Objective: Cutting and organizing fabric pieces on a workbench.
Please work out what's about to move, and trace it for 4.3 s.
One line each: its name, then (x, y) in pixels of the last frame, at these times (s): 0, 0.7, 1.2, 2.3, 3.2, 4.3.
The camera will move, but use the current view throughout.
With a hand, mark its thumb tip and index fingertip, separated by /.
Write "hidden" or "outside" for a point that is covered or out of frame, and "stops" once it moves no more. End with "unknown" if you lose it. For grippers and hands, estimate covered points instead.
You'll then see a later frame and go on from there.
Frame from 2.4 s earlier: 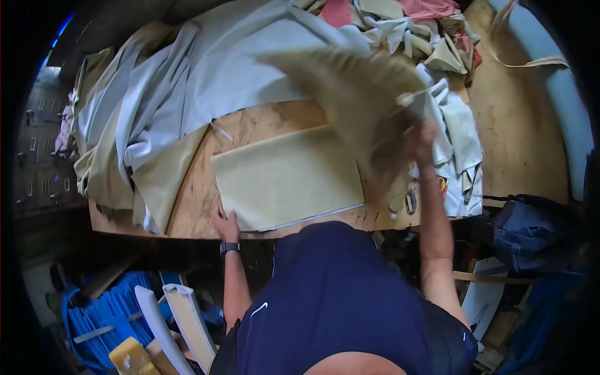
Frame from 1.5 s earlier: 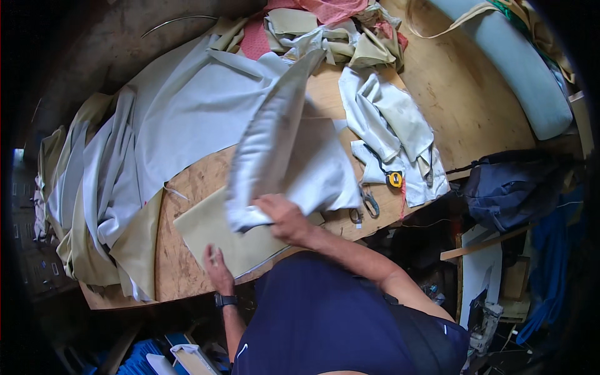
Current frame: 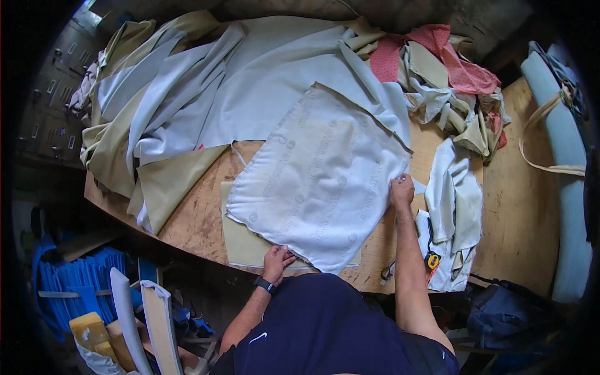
white printed fabric panel with seamed edges: (317, 178) (246, 205) (168, 216) (177, 212) (170, 235) (138, 243)
beige cut fabric panel with white backing: (240, 242) (240, 242) (240, 242) (299, 197) (320, 192) (309, 200)
left hand: (284, 247)/(286, 247) (153, 214)/(154, 216) (92, 232)/(91, 231) (161, 222)/(154, 209) (109, 262)/(100, 254) (52, 256)/(47, 232)
right hand: (392, 181)/(403, 174) (376, 225)/(374, 224) (360, 240)/(361, 233) (407, 126)/(399, 130) (266, 246)/(268, 238) (347, 208)/(352, 192)

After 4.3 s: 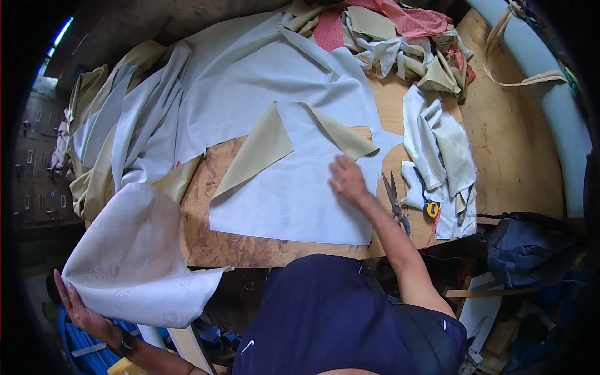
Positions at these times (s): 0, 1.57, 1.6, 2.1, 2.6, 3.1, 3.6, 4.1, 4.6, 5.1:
white printed fabric panel with seamed edges: (139, 262) (208, 164) (219, 164) (294, 176) (288, 191) (288, 186) (291, 170) (292, 163) stops
beige cut fabric panel with white backing: (291, 183) (356, 182) (356, 182) (356, 182) (356, 182) (356, 182) hidden hidden hidden hidden
left hand: (65, 293)/(57, 275) (93, 238)/(78, 214) (111, 234)/(93, 213) (239, 230)/(234, 225) (218, 207)/(214, 204) (212, 167)/(210, 165) (217, 143)/(212, 143) (218, 138)/(214, 140) stops
right hand: (331, 181)/(332, 164) (338, 190)/(309, 185) (349, 188)/(319, 180) (353, 211)/(350, 211) (345, 249)/(349, 257) (356, 144)/(365, 141) (377, 145)/(379, 153) (381, 145)/(384, 150) (385, 148)/(388, 152) (387, 147)/(390, 153)

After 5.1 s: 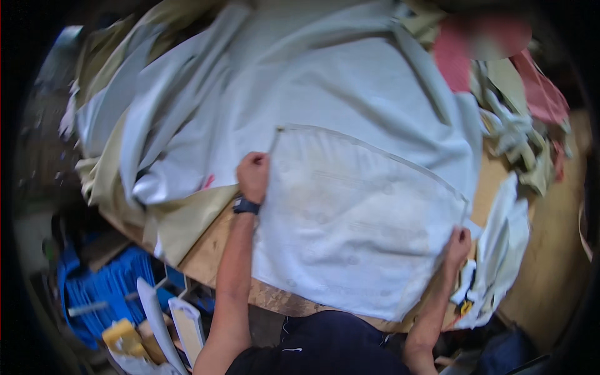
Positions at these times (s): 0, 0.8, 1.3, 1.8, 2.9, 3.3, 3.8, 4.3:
left hand: (264, 156)/(262, 156) (247, 158)/(243, 160) (244, 158)/(241, 160) (255, 158)/(251, 159) (261, 158)/(256, 157) (262, 159)/(254, 156) (258, 158)/(249, 156) (249, 156)/(240, 155)

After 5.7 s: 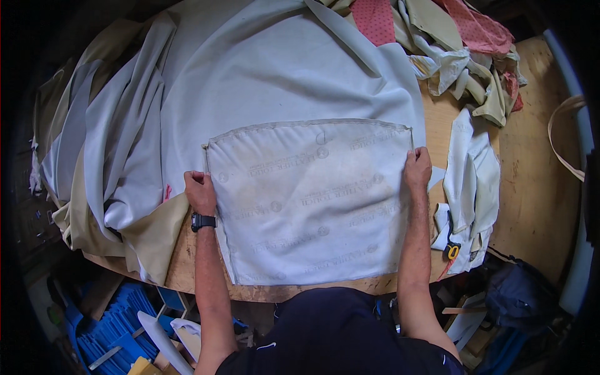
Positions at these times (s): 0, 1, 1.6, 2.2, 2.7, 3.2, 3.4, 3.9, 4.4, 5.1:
white printed fabric panel with seamed edges: (311, 202) (304, 200) (312, 197) (313, 199) (311, 202) (306, 203) (308, 201) (299, 202) (292, 201) (283, 208)
left hand: (207, 174)/(198, 175) (212, 172)/(204, 173) (220, 165)/(212, 163) (233, 264)/(225, 262) (221, 261)/(218, 261) (235, 264)/(228, 262) (238, 264)/(233, 264) (242, 274)/(238, 275) (242, 277)/(239, 278) (243, 281)/(240, 281)
right hand: (410, 152)/(415, 154) (415, 143)/(420, 146) (423, 141)/(428, 143) (406, 257)/(408, 256) (396, 254)/(399, 254) (402, 253)/(406, 254) (411, 247)/(417, 242) (232, 170)/(223, 161) (224, 172)/(212, 152) (220, 175)/(211, 150)

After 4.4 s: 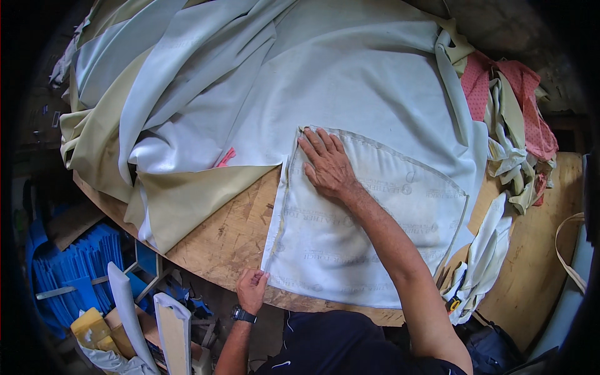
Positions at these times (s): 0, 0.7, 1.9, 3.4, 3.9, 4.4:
white printed fabric panel with seamed edges: (361, 220) (351, 224) (339, 235) (361, 221) stops
left hand: (267, 275)/(262, 275) (267, 280)/(262, 278) (268, 280)/(264, 283) (268, 259)/(265, 258) (262, 259)/(260, 257) (258, 252)/(255, 251)
right hand: (307, 164)/(303, 138) (296, 164)/(300, 135) (303, 153)/(306, 125) (294, 163)/(305, 130) (290, 162)/(299, 132) (306, 189)/(315, 164)

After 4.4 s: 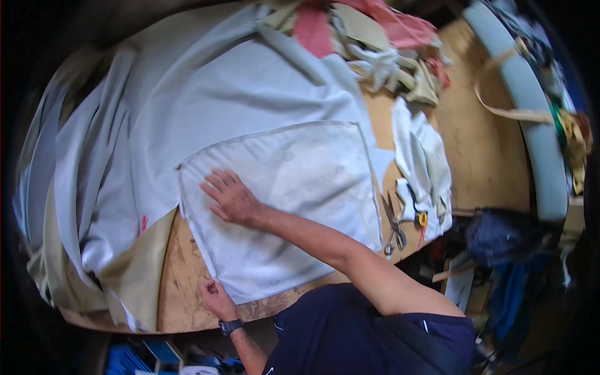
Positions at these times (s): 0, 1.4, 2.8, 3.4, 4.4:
white printed fabric panel with seamed edges: (286, 204) (289, 205) (312, 208) stops
large metal scissors: (394, 225) (394, 225) (392, 224) (410, 217) (407, 218)
left hand: (217, 282)/(214, 282) (189, 263)/(186, 265) (370, 224)/(373, 216) (370, 226)/(371, 220) (375, 230)/(373, 219)
right hand: (212, 208)/(204, 185) (373, 236)/(372, 236) (396, 244)/(400, 235) (420, 230)/(425, 216) (420, 228)/(425, 216)

